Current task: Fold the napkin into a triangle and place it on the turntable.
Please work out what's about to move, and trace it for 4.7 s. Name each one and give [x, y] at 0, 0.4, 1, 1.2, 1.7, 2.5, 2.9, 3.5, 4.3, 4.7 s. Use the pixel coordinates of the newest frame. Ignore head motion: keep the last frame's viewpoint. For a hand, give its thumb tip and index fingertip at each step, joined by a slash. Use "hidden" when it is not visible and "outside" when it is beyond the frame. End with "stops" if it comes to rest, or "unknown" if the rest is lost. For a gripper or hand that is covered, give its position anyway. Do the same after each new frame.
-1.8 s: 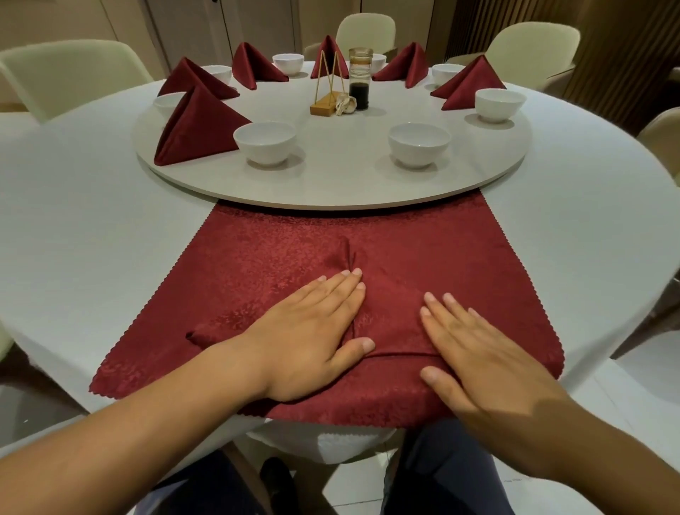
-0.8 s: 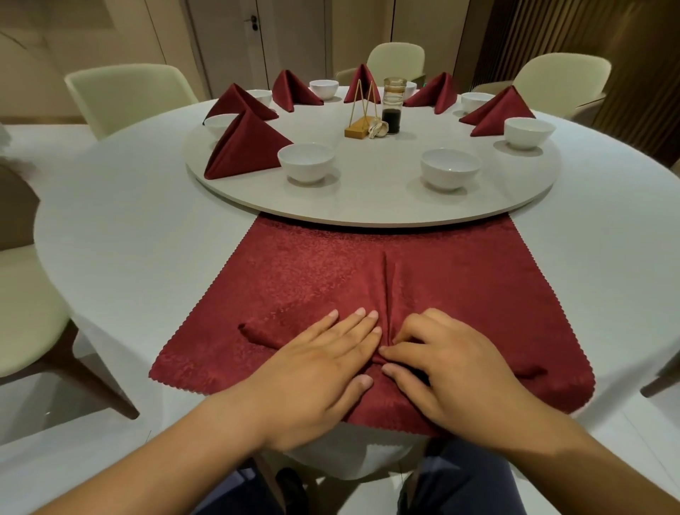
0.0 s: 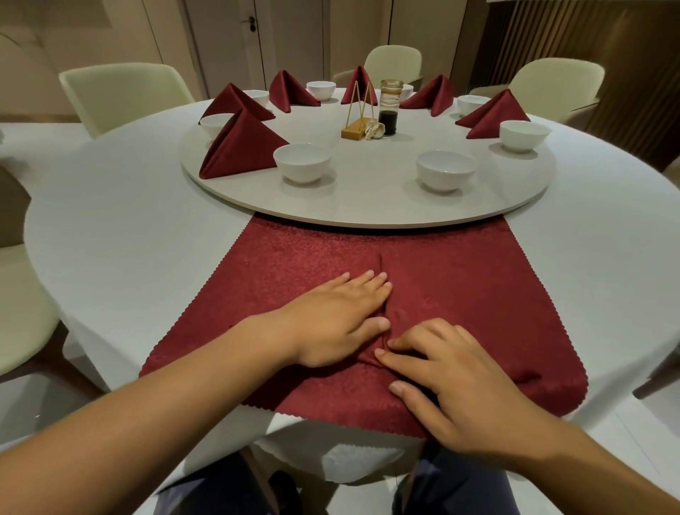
red cloth napkin: [391, 316] [388, 317] [392, 319] [393, 321] [399, 309] [369, 309] [366, 307] [369, 310] [374, 311] [376, 311]
left hand: [383, 319]/[391, 279] [384, 275]/[379, 247] [392, 352]/[386, 334] [393, 352]/[386, 327] [423, 366]/[410, 336] [335, 291]/[301, 250] [336, 292]/[314, 248] [367, 324]/[355, 277] [371, 326]/[350, 274] [380, 338]/[361, 279]
right hand: [394, 383]/[377, 354] [396, 383]/[377, 354] [422, 388]/[421, 363] [463, 373]/[457, 357] [467, 354]/[472, 359] [406, 301]/[400, 283] [395, 292]/[384, 284] [394, 292]/[378, 274] [434, 296]/[432, 291] [425, 307]/[428, 298]

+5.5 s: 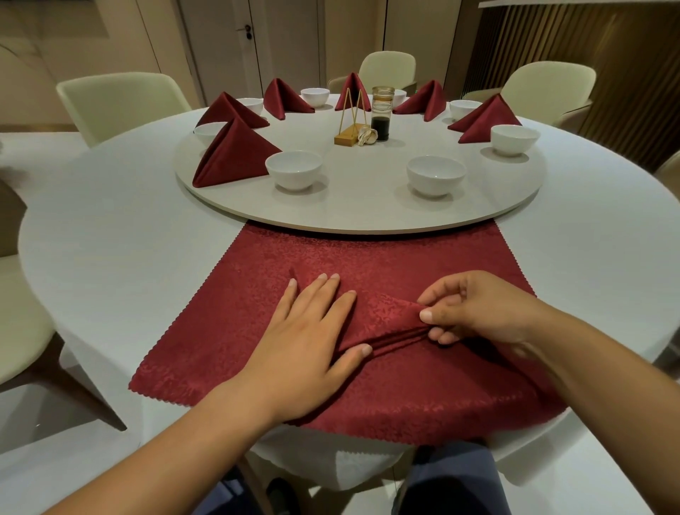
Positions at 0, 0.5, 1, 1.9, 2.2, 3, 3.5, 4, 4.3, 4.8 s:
red cloth napkin: [367, 316] [365, 313] [359, 313] [353, 324] [345, 326] [317, 321] [350, 329] [359, 333] [358, 278] [364, 172]
left hand: [369, 343]/[353, 286] [368, 341]/[345, 286] [366, 343]/[343, 287] [343, 311]/[349, 268] [341, 348]/[341, 289] [334, 360]/[314, 326] [348, 301]/[351, 251] [362, 289]/[364, 257] [364, 240]/[361, 221] [365, 141]/[364, 131]
right hand: [421, 322]/[419, 310] [416, 299]/[406, 293] [395, 361]/[388, 301] [392, 370]/[373, 316] [392, 370]/[375, 314] [348, 351]/[349, 340] [365, 297]/[383, 292] [365, 272]/[365, 265] [365, 230]/[371, 231] [367, 133]/[375, 137]

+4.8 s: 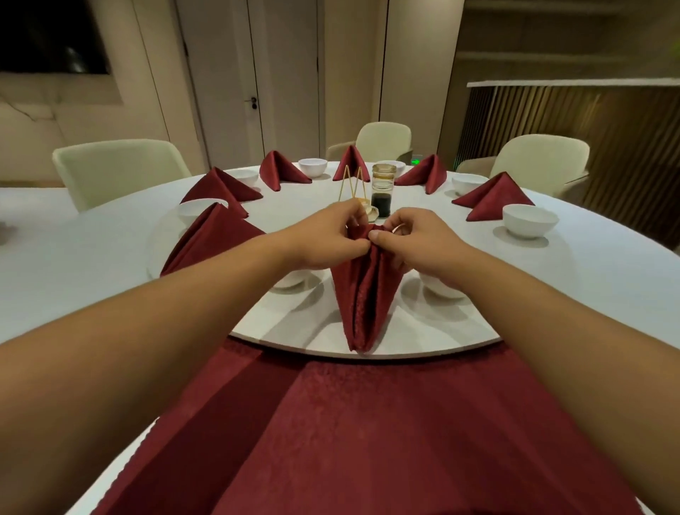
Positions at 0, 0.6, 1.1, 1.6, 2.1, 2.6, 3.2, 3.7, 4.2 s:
red cloth napkin: [367, 287] [370, 285] [364, 278] [364, 279] [208, 264] stops
round white turntable: [367, 228] [367, 228] [367, 228] [367, 228] [364, 238] [360, 237] [363, 241] [363, 243] [358, 245]
left hand: [367, 241]/[366, 229] [368, 289]/[358, 240] [354, 350]/[345, 328] [365, 379]/[355, 322] [348, 376]/[338, 327] [343, 378]/[363, 360] [325, 378]/[308, 346] [352, 367]/[345, 324] [334, 364]/[319, 320]
right hand: [369, 233]/[379, 235] [376, 263]/[390, 253] [375, 355]/[370, 335] [366, 374]/[359, 345] [398, 371]/[399, 327] [417, 378]/[424, 324] [434, 370]/[432, 327] [426, 373]/[425, 324] [411, 373]/[405, 326]

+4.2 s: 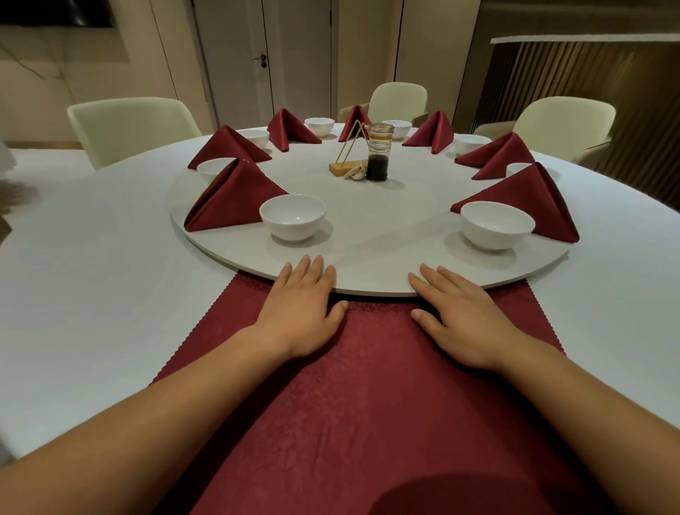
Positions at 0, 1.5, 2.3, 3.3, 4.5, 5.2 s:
red cloth napkin: [374, 388] [386, 391] [375, 395] [390, 382] [379, 363] [387, 372]
left hand: [345, 299]/[332, 262] [358, 468]/[355, 384] [321, 416]/[310, 389] [347, 489]/[356, 407] [347, 407]/[348, 383] [391, 502]/[386, 433]
right hand: [414, 308]/[411, 269] [452, 510]/[481, 500] [428, 414]/[452, 411] [426, 302]/[440, 297] [412, 472]/[412, 435] [483, 498]/[451, 435]

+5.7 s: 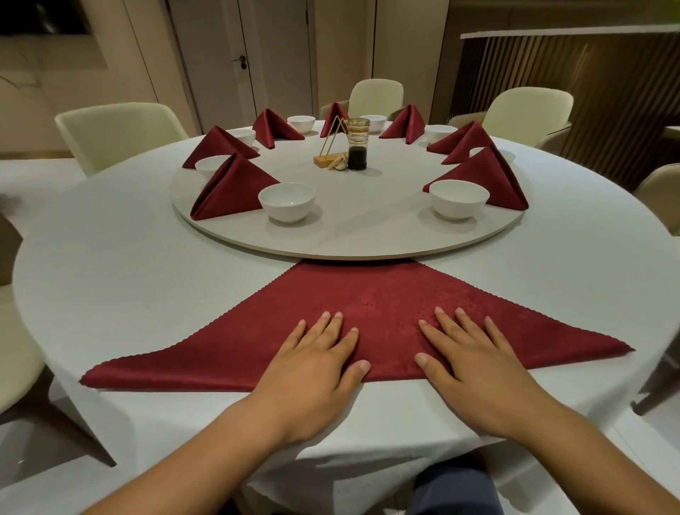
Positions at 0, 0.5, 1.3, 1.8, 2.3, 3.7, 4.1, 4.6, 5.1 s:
red cloth napkin: [372, 324] [371, 323] [385, 323] [355, 319] [360, 319] [359, 316] [361, 319] [363, 321] [338, 329]
left hand: [366, 357]/[360, 318] [367, 360]/[359, 314] [387, 344]/[376, 300] [454, 329]/[448, 294] [459, 340]/[450, 300] [463, 345]/[444, 300] [457, 330]/[439, 325] [392, 404]/[388, 344] [254, 382]/[247, 332]
right hand: [421, 352]/[418, 312] [400, 356]/[402, 313] [469, 344]/[468, 308] [504, 340]/[504, 304] [548, 354]/[530, 313] [570, 357]/[543, 317] [476, 353]/[465, 343] [398, 356]/[408, 352] [376, 368]/[390, 363]

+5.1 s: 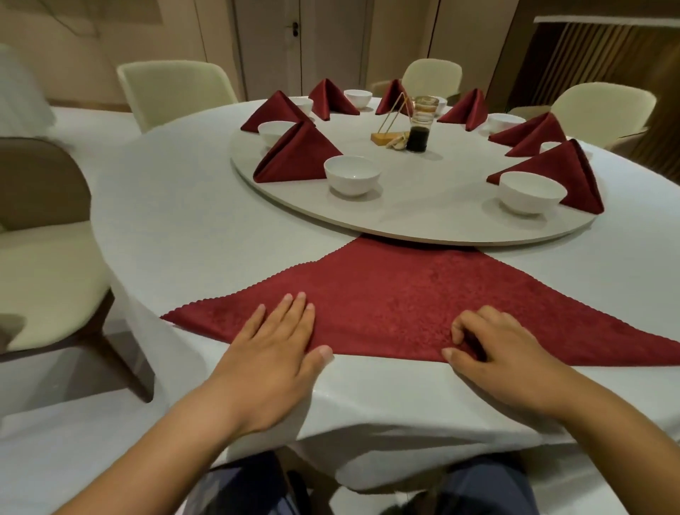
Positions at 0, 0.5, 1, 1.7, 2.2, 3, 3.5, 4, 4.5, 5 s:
red cloth napkin: [409, 306] [403, 297] [395, 292] [415, 301] [453, 327] [483, 321] [482, 319] [491, 317] stops
left hand: [325, 344]/[314, 296] [287, 329]/[272, 285] [296, 345]/[301, 326] [318, 355]/[330, 339] [323, 290]/[324, 288] [395, 262]/[380, 262] [387, 257]/[392, 257] [478, 382]/[470, 361] [358, 338]/[384, 307] [455, 360]/[465, 321]
right hand: [444, 350]/[458, 347] [336, 353]/[353, 347] [340, 352]/[352, 349] [388, 355]/[391, 366] [472, 397]/[471, 406] [491, 379]/[472, 365] [489, 378]/[466, 364] [485, 387]/[464, 365] [483, 389]/[464, 356] [484, 389]/[463, 358]

